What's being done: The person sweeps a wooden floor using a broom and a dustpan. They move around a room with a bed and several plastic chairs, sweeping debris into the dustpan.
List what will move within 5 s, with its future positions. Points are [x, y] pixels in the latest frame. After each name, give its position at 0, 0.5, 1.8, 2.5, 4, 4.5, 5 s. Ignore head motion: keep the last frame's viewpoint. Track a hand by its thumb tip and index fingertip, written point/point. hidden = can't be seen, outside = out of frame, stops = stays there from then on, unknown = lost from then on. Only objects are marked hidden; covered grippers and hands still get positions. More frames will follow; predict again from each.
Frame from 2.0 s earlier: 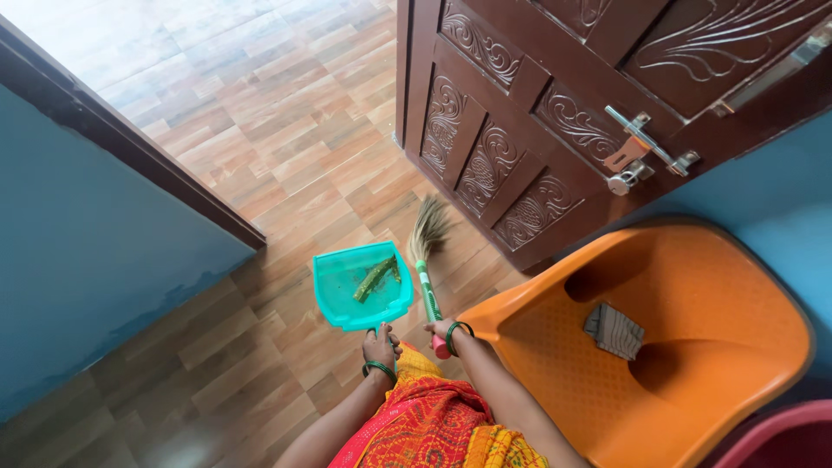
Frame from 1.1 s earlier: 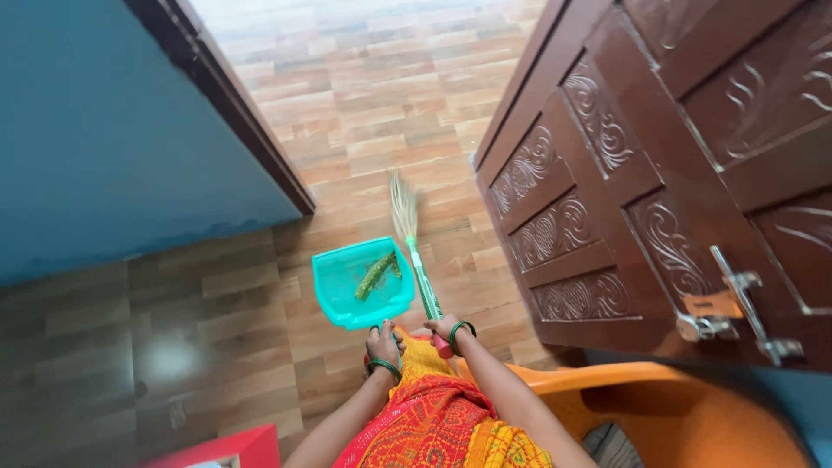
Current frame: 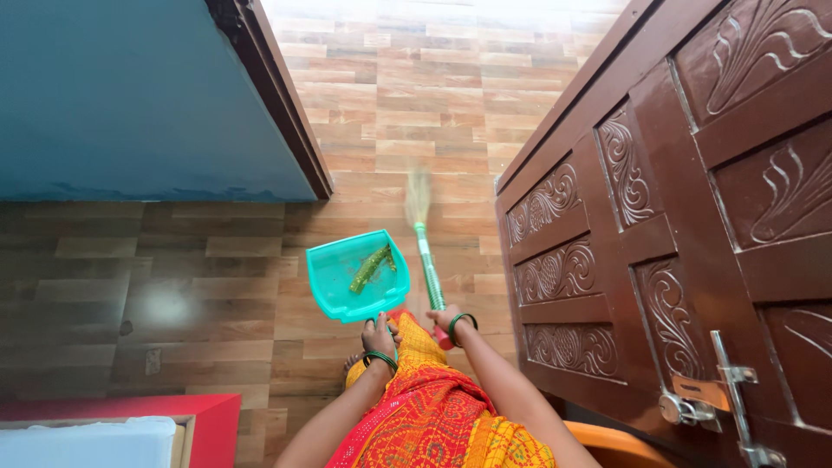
teal plastic dustpan: [359, 278] [354, 254] [358, 185] [349, 183] [321, 247] [287, 294] [262, 337]
grass broom with green handle: [425, 254] [410, 280] [450, 203] [413, 182] [425, 197] [347, 236] [367, 270]
left hand: [381, 308]/[387, 315] [375, 284]/[382, 290] [370, 215]/[376, 224] [369, 209]/[376, 215] [355, 263]/[365, 264] [325, 307]/[335, 306] [303, 346]/[315, 342]
right hand: [421, 311]/[429, 320] [414, 306]/[422, 315] [431, 254]/[439, 270] [417, 221]/[426, 233] [401, 220]/[405, 233] [359, 258]/[366, 264] [341, 294]/[349, 304]

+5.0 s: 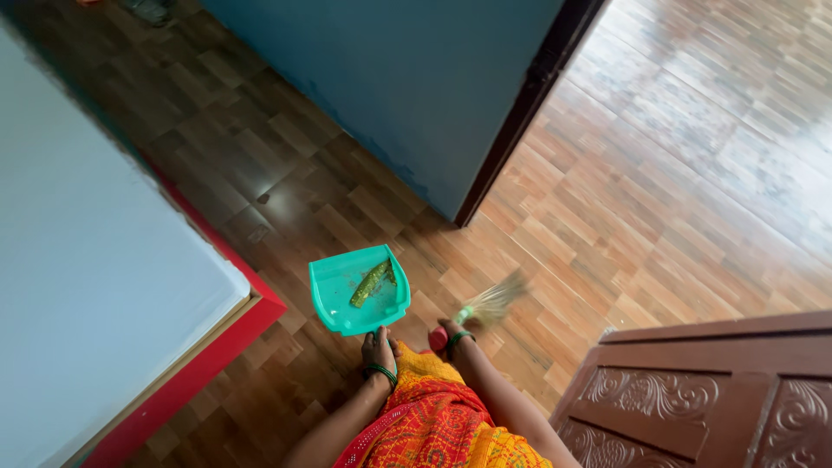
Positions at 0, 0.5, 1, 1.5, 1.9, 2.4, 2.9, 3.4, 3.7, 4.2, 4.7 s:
teal plastic dustpan: [360, 291] [346, 300] [349, 310] [346, 326] [341, 323] [314, 309] [272, 288] [243, 283] [234, 272] [223, 253] [218, 212]
grass broom with green handle: [468, 312] [382, 266] [407, 324] [392, 265] [401, 314] [362, 239] [333, 273] [297, 209] [295, 265] [302, 180] [278, 205]
left hand: [380, 324]/[389, 329] [373, 328]/[383, 331] [381, 332]/[391, 333] [380, 339]/[390, 341] [377, 334]/[388, 333] [348, 318]/[360, 314] [308, 301]/[319, 297] [279, 290]/[288, 288] [271, 280]/[281, 282] [259, 259]/[270, 261] [252, 216]/[264, 217]
right hand: [435, 311]/[433, 324] [399, 314]/[406, 323] [411, 325]/[420, 338] [409, 313]/[418, 317] [411, 320]/[417, 330] [376, 290]/[384, 292] [341, 283]/[350, 292] [306, 256]/[314, 263] [296, 268]/[304, 276] [295, 210]/[302, 219] [282, 207]/[289, 214]

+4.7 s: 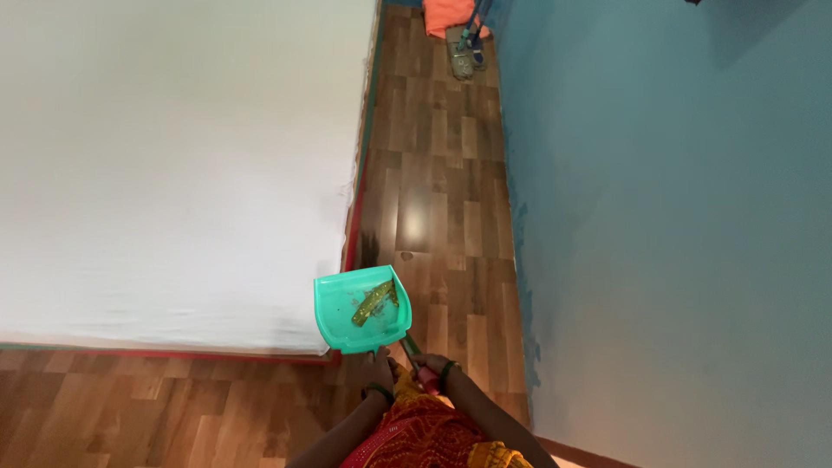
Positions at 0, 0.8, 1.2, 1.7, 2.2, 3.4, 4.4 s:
teal plastic dustpan: [363, 311] [367, 281] [367, 235] [360, 207] [345, 191] [366, 148] [378, 123]
grass broom with green handle: [408, 343] [429, 265] [416, 256] [425, 207] [394, 217] [440, 160] [452, 140]
left hand: [381, 339]/[389, 347] [387, 307]/[393, 317] [384, 262]/[389, 271] [374, 233]/[378, 242] [358, 217]/[362, 222] [378, 170]/[383, 179] [391, 146]/[394, 155]
right hand: [409, 350]/[408, 359] [421, 306]/[416, 316] [419, 280]/[415, 295] [406, 240]/[405, 250] [397, 240]/[394, 253] [412, 176]/[411, 190] [426, 155]/[425, 169]

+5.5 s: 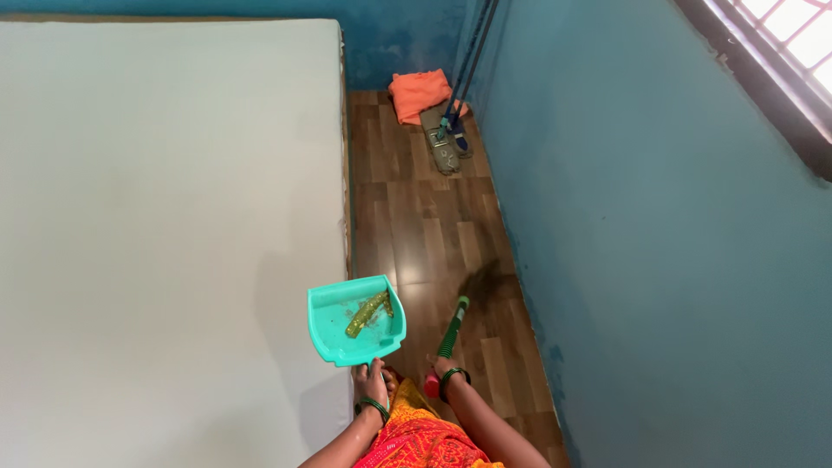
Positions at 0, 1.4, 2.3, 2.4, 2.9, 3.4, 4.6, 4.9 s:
teal plastic dustpan: [358, 321] [366, 246] [383, 216] [383, 212] [379, 179] [375, 153] [361, 124] [374, 115]
grass broom with green handle: [460, 312] [407, 280] [418, 248] [416, 247] [451, 190] [394, 193] [411, 148] [454, 130]
left hand: [376, 352]/[380, 358] [382, 272]/[388, 279] [399, 240]/[403, 248] [399, 237]/[403, 245] [392, 200]/[394, 210] [385, 174]/[387, 184] [373, 142]/[375, 151] [385, 133]/[387, 141]
right hand: [425, 347]/[426, 363] [399, 293]/[402, 309] [410, 260]/[411, 273] [410, 259]/[410, 272] [424, 214]/[423, 228] [389, 201]/[388, 213] [402, 166]/[402, 184] [423, 136]/[422, 153]

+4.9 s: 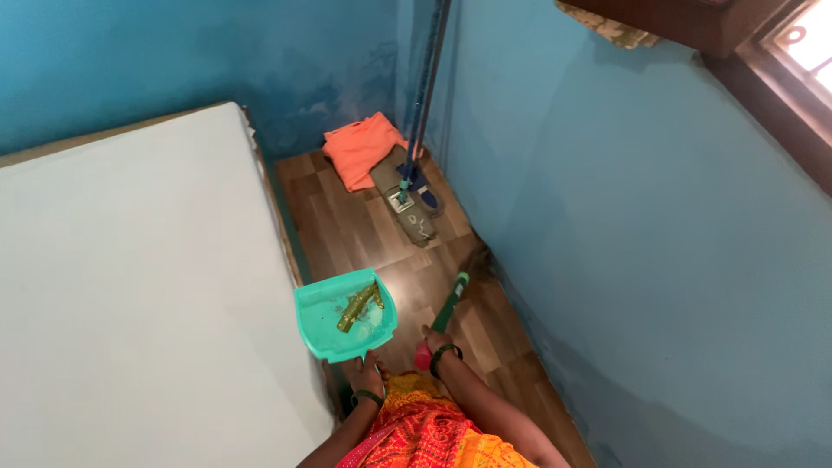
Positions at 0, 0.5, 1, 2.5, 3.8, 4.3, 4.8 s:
teal plastic dustpan: [346, 317] [381, 273] [417, 242] [525, 380] outside outside outside
grass broom with green handle: [456, 291] [457, 279] [454, 282] [523, 453] outside outside outside
left hand: [370, 343]/[375, 351] [398, 304]/[402, 316] [419, 275]/[420, 286] [492, 401]/[484, 407] outside outside outside
right hand: [419, 316]/[421, 332] [447, 302]/[441, 315] [445, 282]/[434, 299] [485, 446]/[464, 447] outside outside outside

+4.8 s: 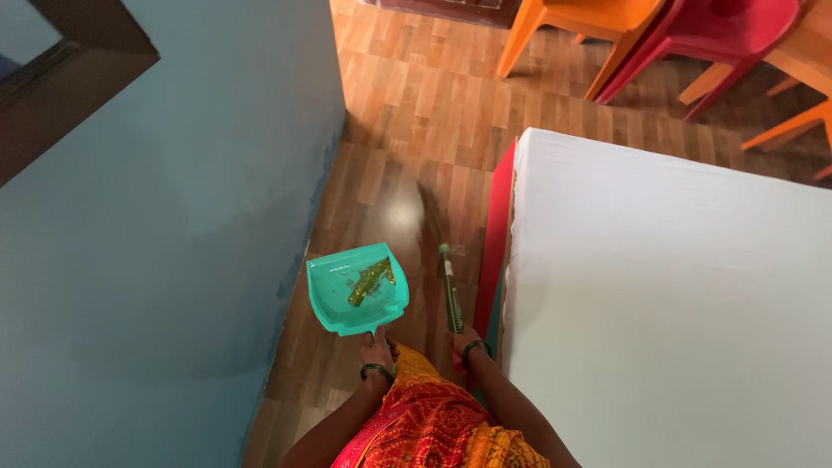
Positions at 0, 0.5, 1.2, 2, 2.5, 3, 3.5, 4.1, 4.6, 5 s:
teal plastic dustpan: [358, 290] [342, 281] [362, 233] [389, 194] [397, 161] [384, 131] [365, 116] [368, 99] [382, 72] [393, 56]
grass broom with green handle: [447, 266] [436, 291] [403, 268] [435, 206] [460, 171] [418, 172] [428, 125] [398, 139] [442, 74] [421, 98]
left hand: [380, 322]/[384, 335] [362, 310]/[360, 326] [383, 259]/[389, 269] [411, 220]/[416, 232] [415, 186]/[419, 193] [400, 157]/[405, 166] [382, 143]/[386, 151] [383, 123]/[390, 131] [399, 96]/[405, 103] [405, 80]/[410, 88]
right hand: [443, 328]/[456, 329] [421, 319]/[430, 338] [412, 286]/[417, 285] [440, 233]/[449, 233] [461, 210]/[470, 223] [419, 180]/[430, 187] [421, 157]/[426, 178] [406, 147]/[415, 161] [435, 110]/[446, 119] [423, 109]/[432, 116]

